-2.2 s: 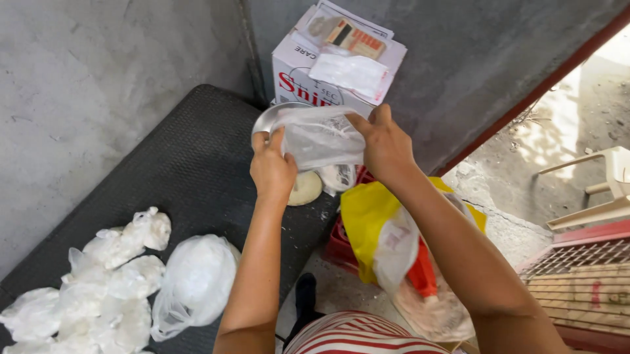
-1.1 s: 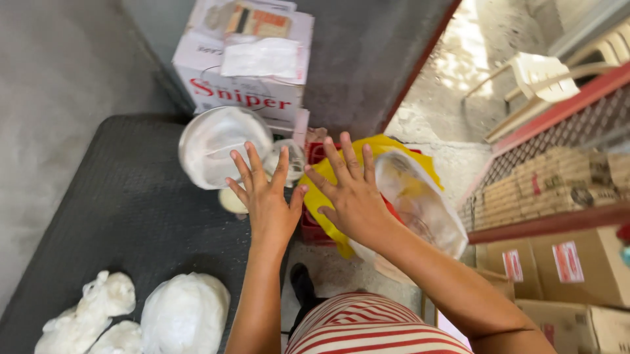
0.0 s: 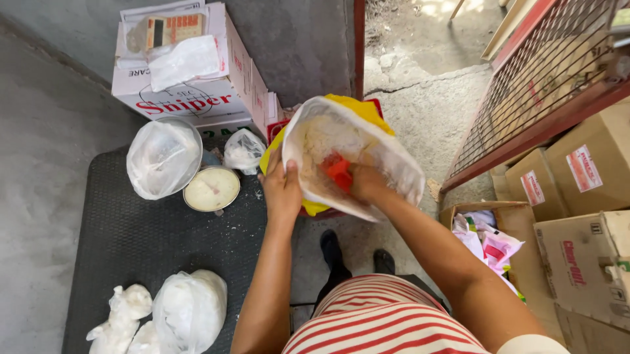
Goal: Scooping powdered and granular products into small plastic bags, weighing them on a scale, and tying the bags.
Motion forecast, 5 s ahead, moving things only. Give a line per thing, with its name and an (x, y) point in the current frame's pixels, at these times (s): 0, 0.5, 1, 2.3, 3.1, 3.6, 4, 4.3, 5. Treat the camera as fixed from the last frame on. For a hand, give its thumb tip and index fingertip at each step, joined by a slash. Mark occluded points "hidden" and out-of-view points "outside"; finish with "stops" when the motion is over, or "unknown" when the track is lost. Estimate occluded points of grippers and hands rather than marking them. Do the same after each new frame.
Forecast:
red plastic scoop: (338, 171) (325, 169) (325, 169) (321, 179) (332, 169) (329, 163) (320, 158) (319, 167) (343, 180)
large white sack of powder: (349, 159) (307, 153) (264, 162) (316, 165) (331, 171) (331, 167) (329, 169) (326, 167) (327, 179)
left hand: (292, 159)/(287, 144) (260, 152)/(263, 143) (230, 161)/(235, 151) (256, 167)/(259, 155) (271, 176)/(276, 160) (262, 169)/(270, 153) (258, 165)/(264, 152) (263, 163)/(257, 143) (248, 190)/(229, 173)
right hand: (354, 184)/(350, 173) (348, 159)/(352, 132) (300, 101)/(292, 91) (327, 180)/(327, 160) (330, 174)/(338, 168) (323, 164)/(332, 159) (320, 163)/(328, 157) (323, 178)/(332, 175) (359, 196)/(365, 192)

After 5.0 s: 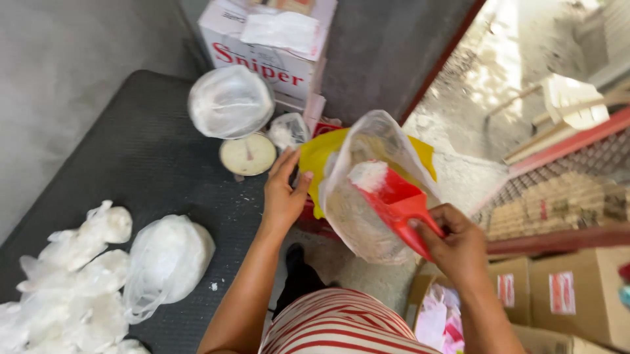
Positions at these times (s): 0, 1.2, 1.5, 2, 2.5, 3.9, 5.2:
red plastic scoop: (396, 204) (239, 101) (284, 110) (403, 237) (362, 213) (350, 183) (343, 197)
large white sack of powder: (376, 189) (376, 189) (376, 189) (376, 189) (382, 197) (390, 178) (361, 234)
left hand: (309, 174)/(298, 150) (230, 149)/(208, 133) (240, 147)/(209, 122) (331, 199)/(313, 169) (327, 198)/(324, 184) (331, 183)/(333, 171) (262, 190)/(243, 167)
right hand: (416, 224)/(423, 223) (251, 106)/(246, 101) (296, 124)/(308, 116) (423, 259)/(429, 262) (368, 225)/(379, 220) (354, 187)/(361, 184) (360, 219)/(368, 217)

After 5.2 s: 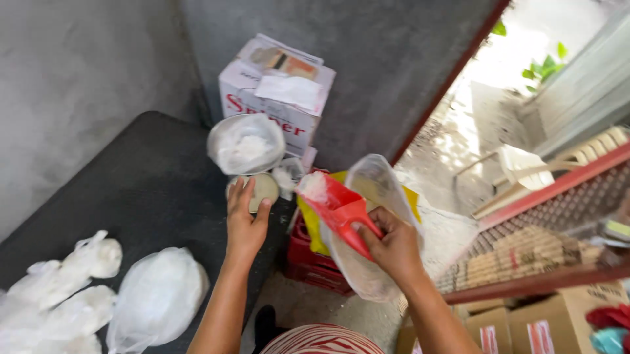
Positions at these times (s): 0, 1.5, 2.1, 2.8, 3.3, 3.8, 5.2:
red plastic scoop: (340, 209) (366, 233) (360, 266) (352, 231) (351, 225) (346, 230) (345, 223)
large white sack of powder: (376, 228) (376, 228) (379, 226) (367, 212) (367, 208) (368, 214) (367, 226)
left hand: (266, 200)/(251, 179) (289, 213)/(273, 186) (320, 226)/(313, 210) (317, 221)/(319, 210) (319, 215)/(324, 204) (322, 217)/(327, 207) (318, 215)/(320, 207)
right hand: (356, 226)/(363, 225) (382, 246)/(384, 252) (358, 282)/(358, 273) (348, 240)/(353, 237) (349, 237)/(353, 232) (354, 237)/(356, 234) (350, 228)/(356, 229)

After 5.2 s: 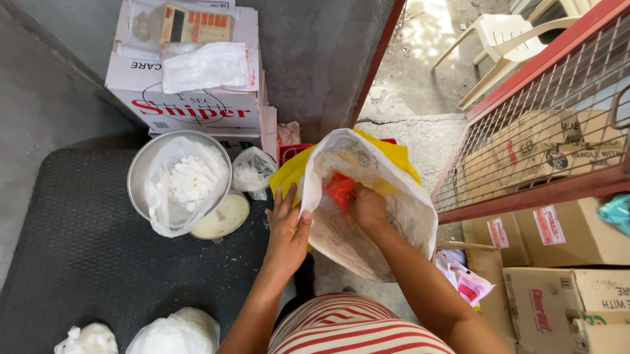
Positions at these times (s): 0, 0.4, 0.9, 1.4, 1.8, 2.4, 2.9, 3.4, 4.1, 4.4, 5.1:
small clear plastic bag: (185, 184) (185, 184) (185, 184) (185, 184) (185, 184) (185, 184) (171, 180) (171, 182) (175, 176) stops
red plastic scoop: (340, 190) (337, 184) (354, 216) (383, 240) (395, 242) (345, 209) (169, 174) (164, 165) (380, 212) (406, 234) (340, 214)
large white sack of powder: (368, 205) (370, 205) (363, 207) (350, 212) (355, 209) (355, 209) (355, 209) (355, 209) (355, 209) (355, 209) (360, 201)
left hand: (308, 214)/(307, 200) (310, 215)/(311, 202) (317, 213)/(313, 190) (323, 235)/(299, 204) (334, 257)/(301, 232) (217, 230)/(186, 212) (157, 201)/(145, 191) (157, 206)/(139, 194) (270, 224)/(247, 203) (327, 225)/(302, 204) (323, 226)/(305, 210)
right hand: (348, 194)/(355, 191) (344, 188)/(350, 187) (369, 229)/(373, 230) (403, 255)/(408, 255) (420, 255)/(422, 255) (378, 215)/(382, 209) (186, 172)/(188, 162) (193, 166)/(194, 154) (404, 225)/(405, 226) (430, 241)/(430, 245) (351, 231)/(351, 224)

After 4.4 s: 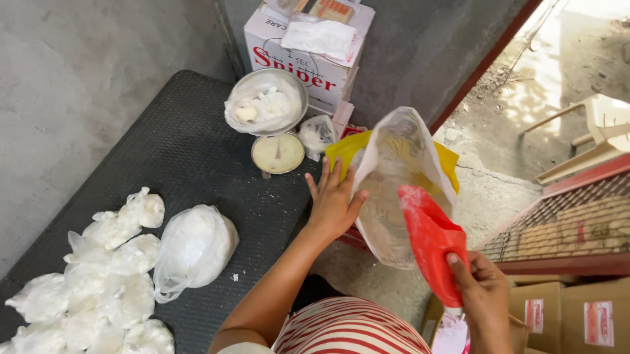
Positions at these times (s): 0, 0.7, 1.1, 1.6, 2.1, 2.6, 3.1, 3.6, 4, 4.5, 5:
red plastic scoop: (433, 241) (377, 204) (365, 193) (364, 193) (391, 190) (383, 180) (382, 171) (384, 170) (383, 196) (413, 228) (404, 198)
left hand: (364, 194)/(350, 169) (359, 198)/(350, 180) (347, 185)/(342, 168) (351, 185)/(350, 169) (351, 181)/(352, 166) (353, 179)/(355, 165) (350, 180)/(353, 165) (348, 181)/(349, 168) (357, 187)/(351, 162) (361, 215)/(346, 185) (336, 203)/(318, 176)
right hand: (455, 256)/(453, 262) (381, 223)/(383, 219) (371, 202)/(375, 197) (365, 193)/(368, 195) (400, 195)/(406, 199) (385, 191)/(390, 190) (382, 182)/(389, 178) (385, 180)/(393, 177) (392, 212)/(400, 209) (428, 246)/(435, 249) (429, 217)/(437, 218)

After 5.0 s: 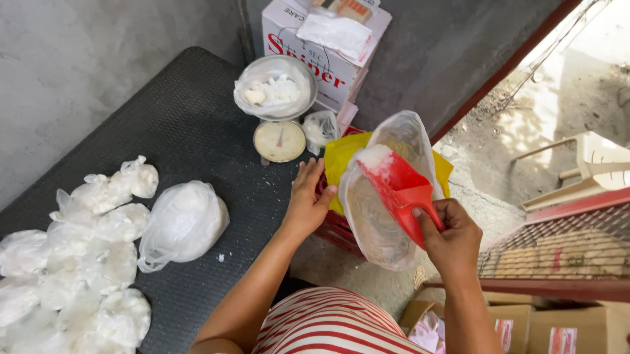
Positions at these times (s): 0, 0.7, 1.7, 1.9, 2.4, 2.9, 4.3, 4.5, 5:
small clear plastic bag: (273, 89) (266, 85) (277, 83) (277, 83) (277, 83) (277, 83) (288, 92) stops
red plastic scoop: (400, 190) (279, 73) (374, 147) (404, 188) (404, 226) (378, 194) stops
left hand: (333, 188)/(320, 160) (270, 123)/(266, 110) (318, 162)/(316, 143) (341, 173)/(336, 153) (358, 207)/(345, 178) (321, 201)/(306, 172) (246, 98)/(241, 104) (249, 102)/(247, 105) (246, 100)/(243, 100)
right hand: (420, 211)/(427, 213) (286, 74)/(288, 67) (387, 162)/(392, 163) (417, 203)/(420, 204) (417, 240)/(418, 241) (398, 193)/(407, 176) (316, 72)/(311, 59) (316, 75)/(313, 63) (309, 72)/(315, 54)

